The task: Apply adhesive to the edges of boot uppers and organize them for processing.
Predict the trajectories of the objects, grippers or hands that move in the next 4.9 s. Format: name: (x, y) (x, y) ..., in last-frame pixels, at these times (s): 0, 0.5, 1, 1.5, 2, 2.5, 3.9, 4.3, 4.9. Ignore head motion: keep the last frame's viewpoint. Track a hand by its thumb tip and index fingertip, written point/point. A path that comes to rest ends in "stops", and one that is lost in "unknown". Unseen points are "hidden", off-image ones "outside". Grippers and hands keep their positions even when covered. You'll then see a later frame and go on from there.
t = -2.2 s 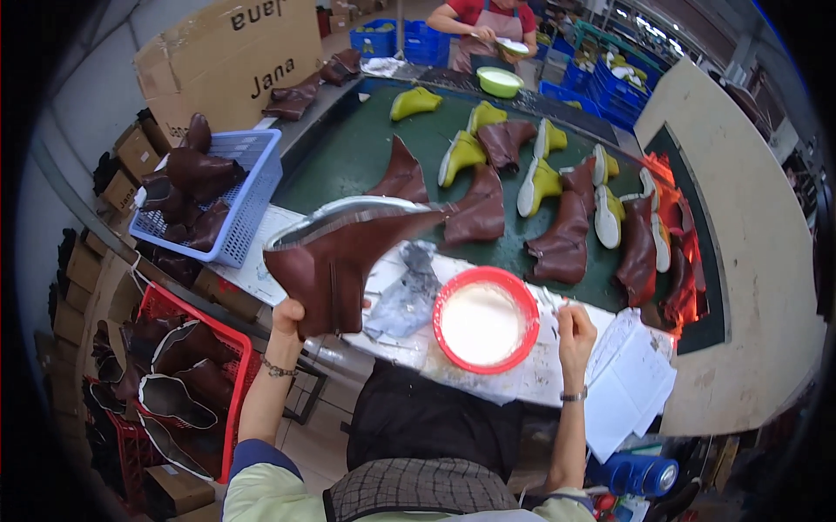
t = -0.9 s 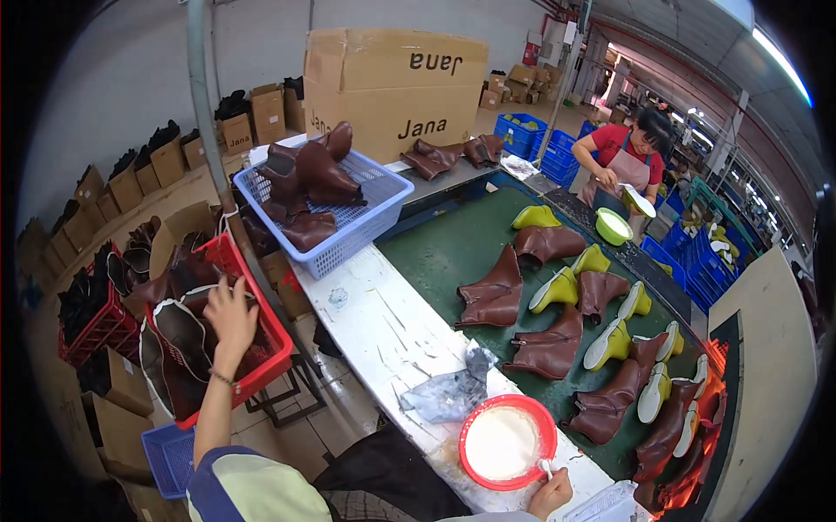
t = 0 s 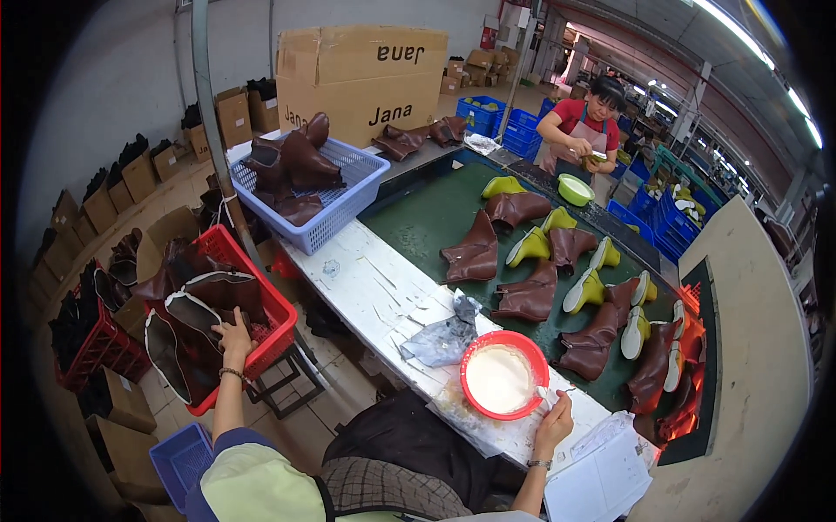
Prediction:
white glue brush: (547, 397) (551, 401) (566, 409) hidden hidden hidden hidden hidden hidden
left hand: (252, 347)/(233, 307) (252, 351)/(233, 311) (250, 353)/(234, 311) (253, 370)/(232, 322) (257, 373)/(231, 328) (255, 354)/(249, 325) (148, 517)/(135, 503) (116, 423)/(111, 407) (98, 318)/(99, 307)
right hand: (564, 399)/(558, 395) (568, 402)/(564, 397) (582, 407)/(580, 401) (592, 421)/(589, 418) (595, 421)/(591, 423) (486, 235)/(492, 228) (272, 97)/(280, 98) (313, 92)/(322, 97) (322, 137)/(350, 140)

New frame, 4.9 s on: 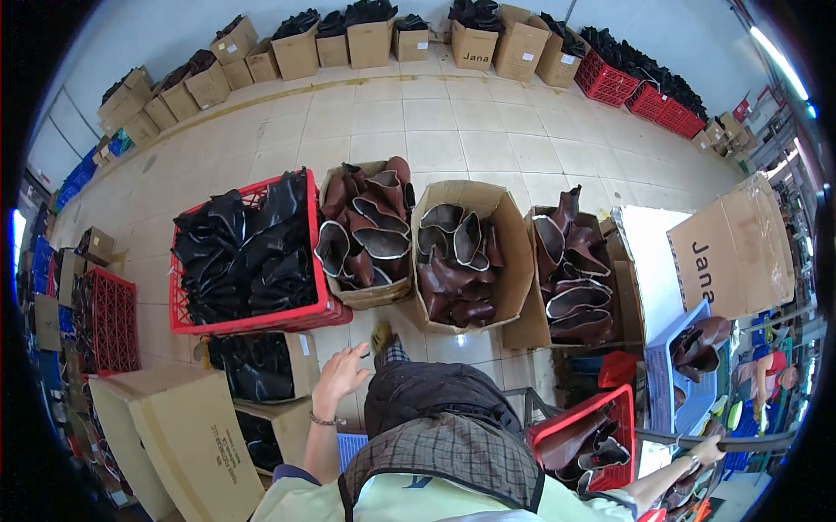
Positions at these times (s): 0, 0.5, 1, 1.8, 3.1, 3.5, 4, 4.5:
large Jana cardboard box of boot uppers: (731, 251) (731, 251) (731, 251) (731, 251) (739, 236) (737, 184) (676, 145) (630, 117)
left hand: (364, 375)/(362, 345) (306, 276)/(308, 252) (309, 277)/(311, 255) (393, 128)/(402, 120) (573, 114)/(581, 121) (660, 105)/(665, 108) (652, 98)/(657, 104) (614, 79)/(613, 79)
right hand: (726, 433)/(726, 445) (573, 398)/(576, 396) (542, 301)/(543, 302) (518, 217)/(520, 220) (749, 196)/(759, 198) (697, 128)/(699, 126) (635, 79)/(637, 79) (619, 76)/(620, 79)

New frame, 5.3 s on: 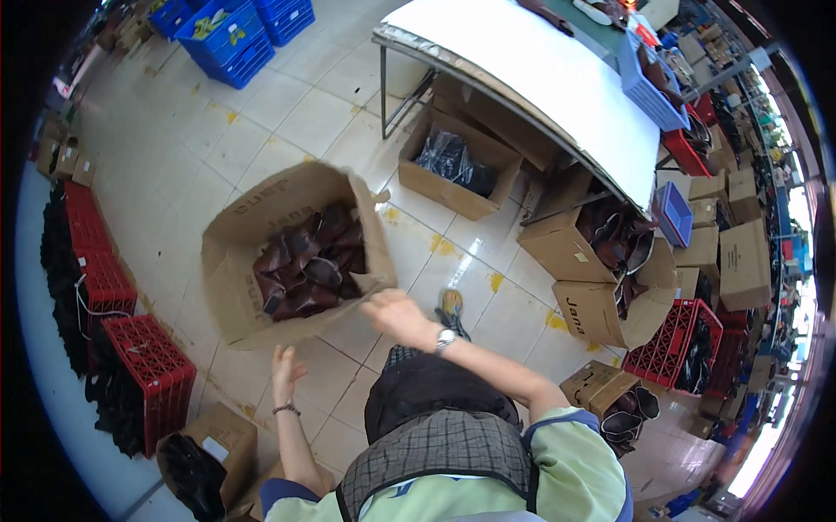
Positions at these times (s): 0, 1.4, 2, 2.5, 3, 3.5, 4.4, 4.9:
large Jana cardboard box of boot uppers: (298, 254) (314, 231) (416, 175) (482, 175) stops
small cardboard box with black plastic bag: (458, 164) (489, 206) (552, 330) (543, 335) (473, 283) (343, 193) (354, 152) (354, 152)
left hand: (287, 349)/(275, 347) (292, 322)/(293, 319) (381, 230)/(382, 231) (471, 215)/(465, 213) (343, 250)/(339, 247) (318, 220)/(297, 206) (326, 240)/(332, 228) (361, 236)/(367, 231)
right hand: (378, 321)/(374, 313) (509, 254)/(504, 258) (541, 384)/(536, 381) (526, 402)/(522, 400) (466, 336)/(460, 335) (342, 231)/(337, 229) (445, 389)/(440, 389) (396, 395)/(391, 399)

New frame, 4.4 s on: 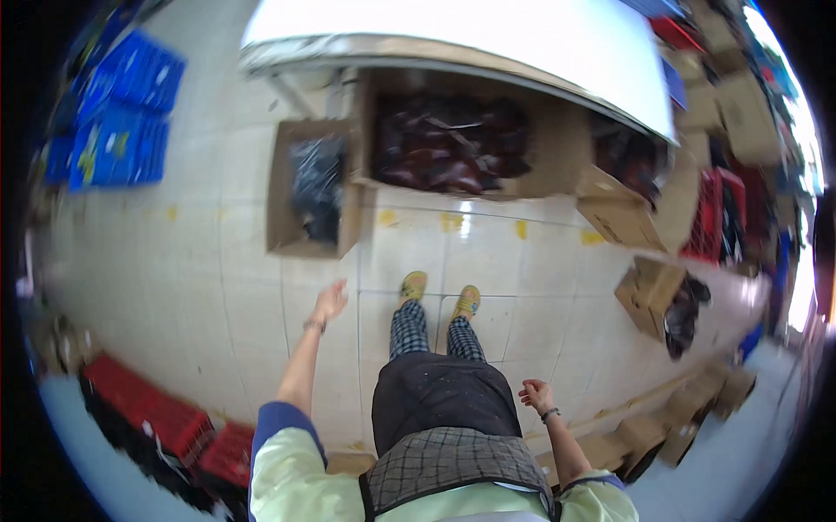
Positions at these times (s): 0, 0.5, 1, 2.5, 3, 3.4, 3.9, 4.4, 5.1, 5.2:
worn cardboard box of brown boot uppers: (661, 303) (661, 303) (661, 303) (661, 317) (658, 316) (664, 296) (666, 266) (669, 243) hidden hidden
left hand: (344, 300)/(341, 282) (378, 288)/(379, 275) (550, 246)/(548, 237) (707, 182)/(700, 176) (701, 171)/(698, 170) (706, 182)/(702, 183) (711, 189)/(704, 183) (676, 120)/(670, 116) (672, 113)/(666, 111) (667, 116)/(659, 110)
right hand: (527, 383)/(522, 382) (483, 396)/(479, 399) (566, 371)/(558, 373) (658, 288)/(653, 291) (653, 268)/(650, 268) (662, 248)/(659, 249) (670, 224)/(668, 229) (683, 207)/(681, 212) (697, 186)/(694, 190) (700, 175)/(698, 179)

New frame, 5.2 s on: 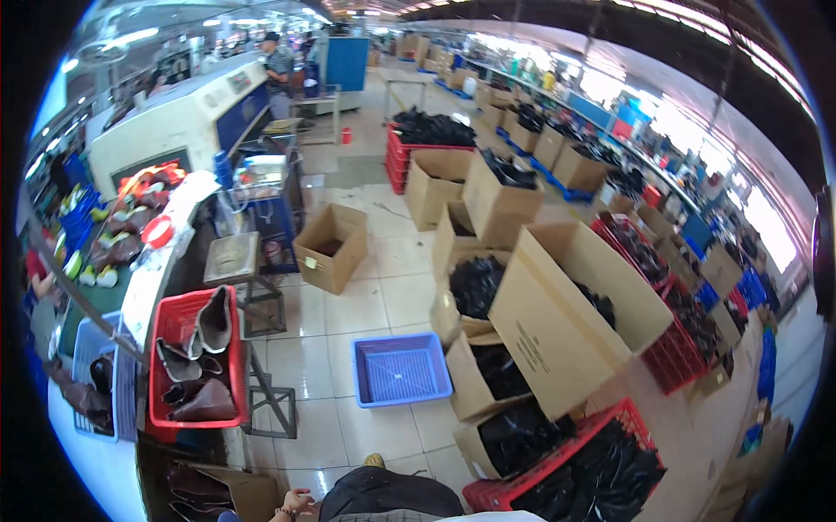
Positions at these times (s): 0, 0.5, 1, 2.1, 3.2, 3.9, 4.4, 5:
brown leather boot upper: (213, 321) (213, 321) (213, 321) (213, 321) (213, 321) (213, 321) (213, 321) (234, 355)
left hand: (315, 500)/(312, 490) (301, 485)/(300, 483) (265, 435)/(270, 439) (275, 399)/(281, 399) (245, 362)/(249, 362) (225, 330)/(229, 331) (203, 313)/(204, 319) (233, 341)/(233, 356)
right hand: (458, 514)/(461, 516) (423, 431)/(426, 430) (350, 361)/(354, 363) (311, 235)/(311, 235) (227, 247)/(225, 247) (180, 225)/(169, 223) (169, 227)/(162, 219) (171, 230)/(163, 223)

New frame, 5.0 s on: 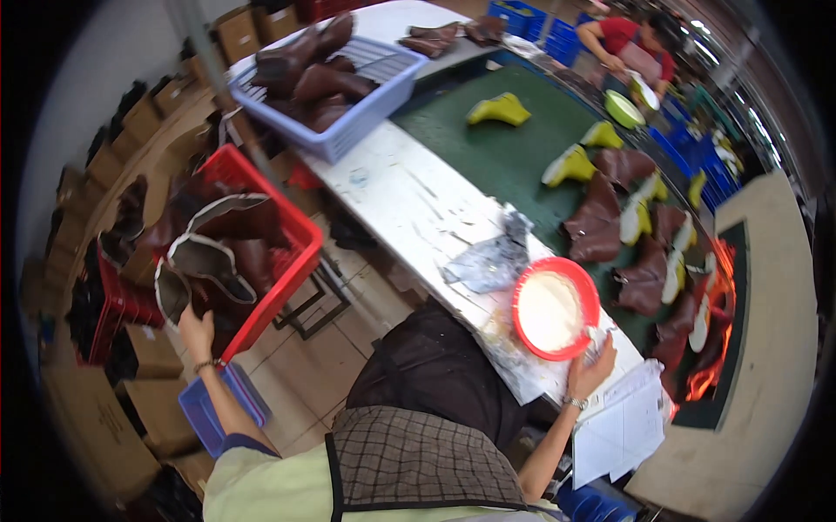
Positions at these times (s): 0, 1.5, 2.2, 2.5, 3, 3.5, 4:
white glue brush: (594, 339) (578, 332) (560, 309) (566, 307) (590, 324) (561, 310) (561, 308)
brown leather boot upper: (183, 294) (467, 231) (515, 268) (500, 221) (461, 216) (516, 232) (552, 211)
left hand: (210, 311)/(188, 294) (466, 215)/(477, 196) (520, 237)/(524, 229) (503, 201)/(500, 174) (417, 270)/(443, 193) (444, 271)/(492, 230) (500, 258)/(525, 208)
right hand: (583, 347)/(610, 334) (586, 345)/(592, 338) (562, 323)/(574, 312) (569, 325)/(577, 314) (593, 340)/(598, 335) (569, 326)/(577, 315) (565, 322)/(578, 312)

